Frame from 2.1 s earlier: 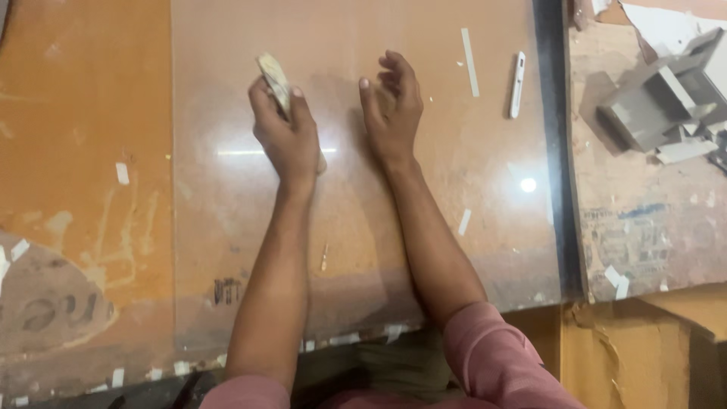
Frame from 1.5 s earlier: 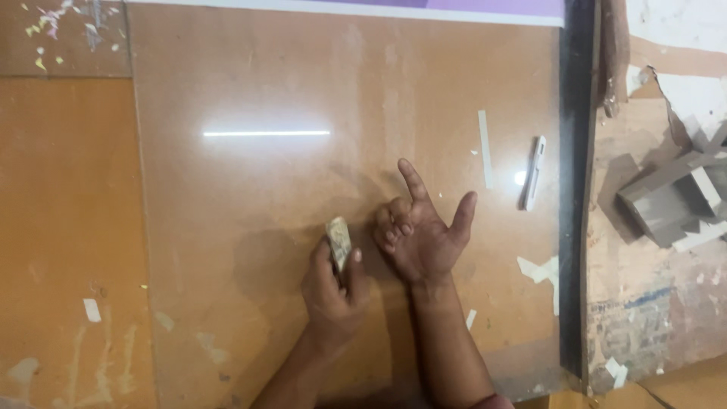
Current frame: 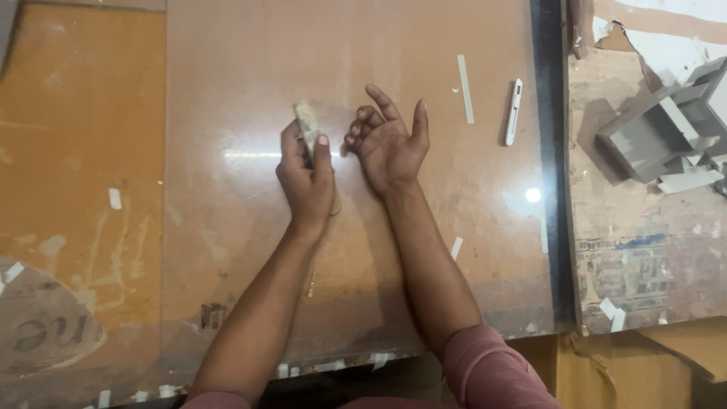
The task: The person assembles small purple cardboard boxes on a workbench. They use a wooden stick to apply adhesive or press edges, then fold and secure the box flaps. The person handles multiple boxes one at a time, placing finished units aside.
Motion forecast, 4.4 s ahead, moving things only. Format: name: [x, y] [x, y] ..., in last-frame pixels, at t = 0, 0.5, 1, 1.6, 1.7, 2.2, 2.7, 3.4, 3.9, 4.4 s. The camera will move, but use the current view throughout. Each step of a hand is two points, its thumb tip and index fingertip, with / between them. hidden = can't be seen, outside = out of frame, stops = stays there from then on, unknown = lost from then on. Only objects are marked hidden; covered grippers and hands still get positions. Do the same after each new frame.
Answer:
flat wooden stick: [311, 136] [326, 109] [355, 124] [292, 103] [296, 113] [342, 130] [289, 96] [244, 82] [246, 77] [273, 103]
small purple cardboard box: hidden hidden hidden hidden hidden hidden hidden [402, 48] [377, 82] [356, 173]
left hand: [322, 138]/[309, 120] [329, 138]/[326, 123] [342, 144]/[337, 131] [311, 122]/[310, 122] [314, 126]/[311, 122] [322, 133]/[326, 128] [297, 122]/[295, 118] [281, 121]/[273, 112] [274, 115]/[258, 103] [282, 118]/[275, 111]
right hand: [425, 103]/[367, 90] [401, 108]/[348, 98] [381, 101]/[401, 79] [313, 149]/[320, 143] [318, 150]/[318, 128] [355, 120]/[350, 93] [405, 105]/[432, 78] [358, 115]/[405, 69] [357, 121]/[379, 125] [353, 220]/[366, 214]

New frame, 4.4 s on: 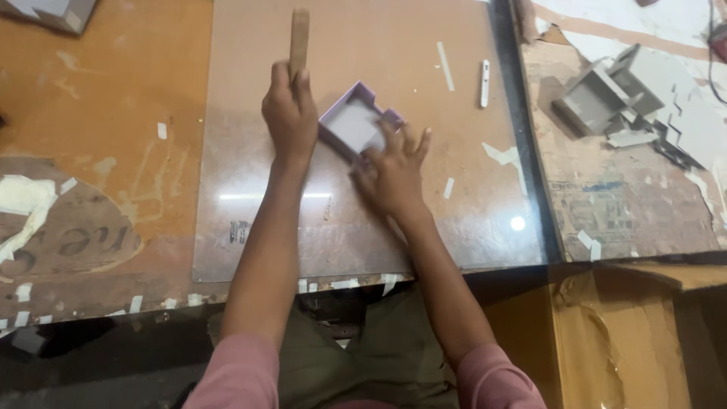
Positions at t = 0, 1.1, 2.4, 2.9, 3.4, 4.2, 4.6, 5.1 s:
flat wooden stick: [298, 55] [297, 198] [310, 211] [282, 188] [292, 183] [319, 233] [249, 163] [304, 230]
small purple cardboard box: [360, 125] [334, 225] [323, 203] [319, 211] [316, 214] [308, 209] [294, 215] [301, 212]
left hand: [304, 66]/[298, 63] [303, 206]/[315, 179] [313, 221]/[331, 195] [278, 196]/[290, 168] [307, 230]/[297, 196] [306, 236]/[329, 210] [259, 183]/[272, 151] [290, 240]/[309, 211]
right hand: [358, 168]/[369, 163] [359, 241]/[343, 227] [334, 239]/[326, 221] [333, 254]/[324, 223] [328, 244]/[315, 227] [329, 246]/[317, 231] [326, 246]/[314, 225] [312, 252]/[305, 241]

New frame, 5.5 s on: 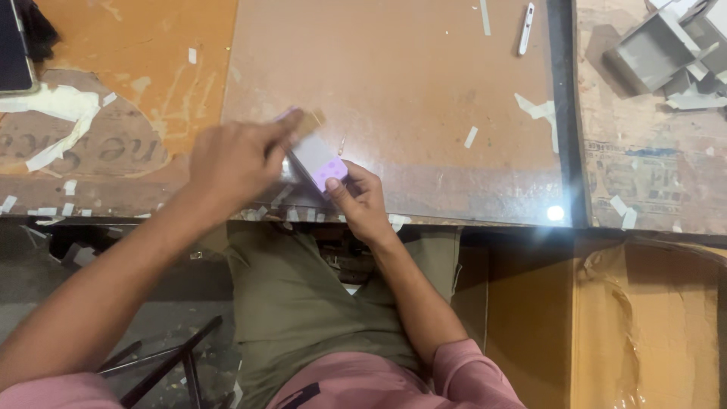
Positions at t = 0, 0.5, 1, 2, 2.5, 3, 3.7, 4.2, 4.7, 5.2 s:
flat wooden stick: [293, 132] [321, 164] [299, 96] [301, 85] [317, 186] [267, 123] [330, 109] [361, 105] [300, 75] [339, 120]
small purple cardboard box: [311, 155] [343, 149] [331, 152] [324, 143] [323, 137] [338, 117] [361, 113] [360, 105] [371, 108] [351, 160]
left hand: [294, 147]/[304, 122] [311, 177]/[331, 148] [297, 101]/[293, 99] [311, 99]/[328, 97] [326, 184]/[324, 169] [271, 126]/[262, 121] [327, 114]/[335, 87] [364, 117]/[373, 92] [296, 83]/[303, 58] [354, 131]/[334, 94]
right hand: [330, 180]/[323, 167] [336, 198]/[337, 171] [369, 171]/[389, 144] [321, 189]/[390, 117] [325, 174]/[387, 117] [350, 178]/[387, 101] [379, 127]/[385, 109] [370, 123]/[386, 115] [392, 118]/[411, 105] [384, 148]/[384, 112]

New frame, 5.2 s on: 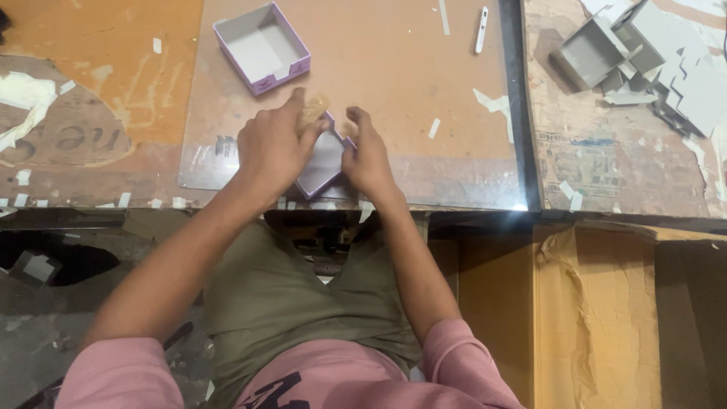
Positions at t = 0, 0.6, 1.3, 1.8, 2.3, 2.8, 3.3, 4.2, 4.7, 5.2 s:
flat wooden stick: [307, 116] [311, 125] [296, 107] [292, 123] [270, 117] [283, 147] [339, 156] [346, 94] [333, 165] [247, 154]
small purple cardboard box: [320, 157] [323, 125] [326, 134] [312, 143] [313, 154] [333, 152] [343, 143] [348, 143] [343, 135] [538, 218]
left hand: [322, 127]/[301, 91] [310, 125]/[303, 108] [301, 100]/[300, 70] [301, 117]/[303, 104] [269, 136]/[268, 108] [298, 149]/[299, 133] [341, 161]/[344, 140] [371, 116]/[378, 119] [335, 172]/[350, 158] [269, 138]/[269, 125]
right hand: [353, 146]/[352, 111] [355, 132]/[356, 96] [339, 157]/[352, 118] [319, 158]/[324, 139] [325, 179]/[340, 157] [326, 154]/[362, 102] [365, 160]/[376, 132] [331, 188]/[391, 122] [329, 186]/[398, 118] [501, 242]/[584, 240]

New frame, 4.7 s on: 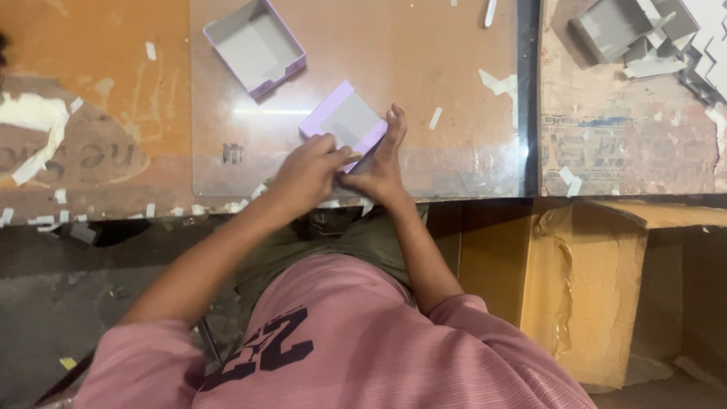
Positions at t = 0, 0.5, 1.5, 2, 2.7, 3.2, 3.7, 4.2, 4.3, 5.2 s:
flat wooden stick: [335, 162] [252, 151] [226, 163] [321, 160] [307, 159] [299, 154] [307, 146] [270, 89] [295, 112] [335, 151]
small purple cardboard box: [344, 126] [537, 201] hidden hidden hidden hidden hidden hidden hidden hidden
small purple cardboard box: [254, 47] [254, 47] [254, 44] [303, 133] [302, 135] [306, 139] [312, 133] [307, 133] [309, 124] [335, 126]
left hand: [337, 170]/[352, 154] [271, 133]/[270, 120] [227, 177]/[218, 157] [305, 161]/[320, 127] [292, 171]/[309, 143] [293, 162]/[310, 136] [299, 158]/[311, 134] [272, 84]/[279, 83] [289, 115]/[301, 98] [327, 157]/[346, 139]
right hand: [333, 174]/[399, 109] [500, 221]/[577, 226] [238, 98]/[245, 79] [335, 156]/[334, 163] [323, 170]/[317, 160] [325, 167]/[318, 156] [326, 174]/[322, 154] [327, 162]/[320, 148] [327, 164]/[321, 148] [331, 159]/[331, 147]

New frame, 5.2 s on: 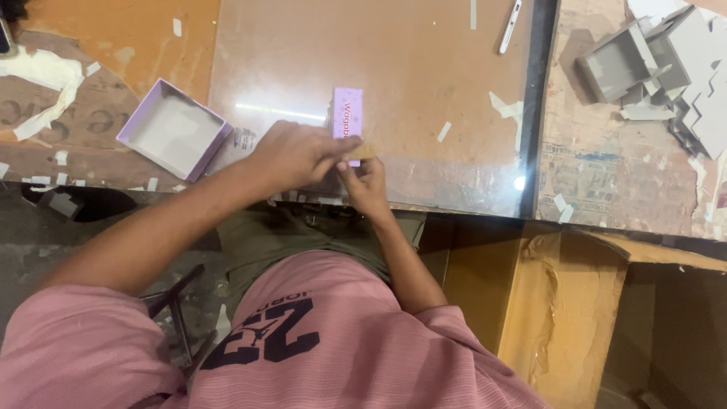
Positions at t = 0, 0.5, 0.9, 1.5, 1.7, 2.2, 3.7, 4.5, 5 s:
flat wooden stick: [346, 151] [328, 86] [351, 110] [327, 117] [315, 144] [287, 86] hidden [319, 121] [319, 121]
small purple cardboard box: [348, 127] [345, 116] [338, 104] [337, 112] [336, 112] [376, 111] [356, 170] [568, 246] hidden
left hand: [338, 156]/[359, 140] [329, 92]/[326, 90] [360, 104]/[357, 102] [343, 141]/[343, 142] [321, 161]/[333, 151] [296, 107]/[289, 77] [357, 121]/[361, 114] [355, 172]/[356, 91] [305, 149]/[281, 111]
right hand: [338, 159]/[340, 148] [346, 168]/[409, 120] [333, 145]/[402, 98] [334, 159]/[401, 99] [332, 159]/[392, 99] [413, 122]/[409, 128] [403, 170]/[406, 154] [580, 286]/[574, 284] [562, 248]/[565, 248]

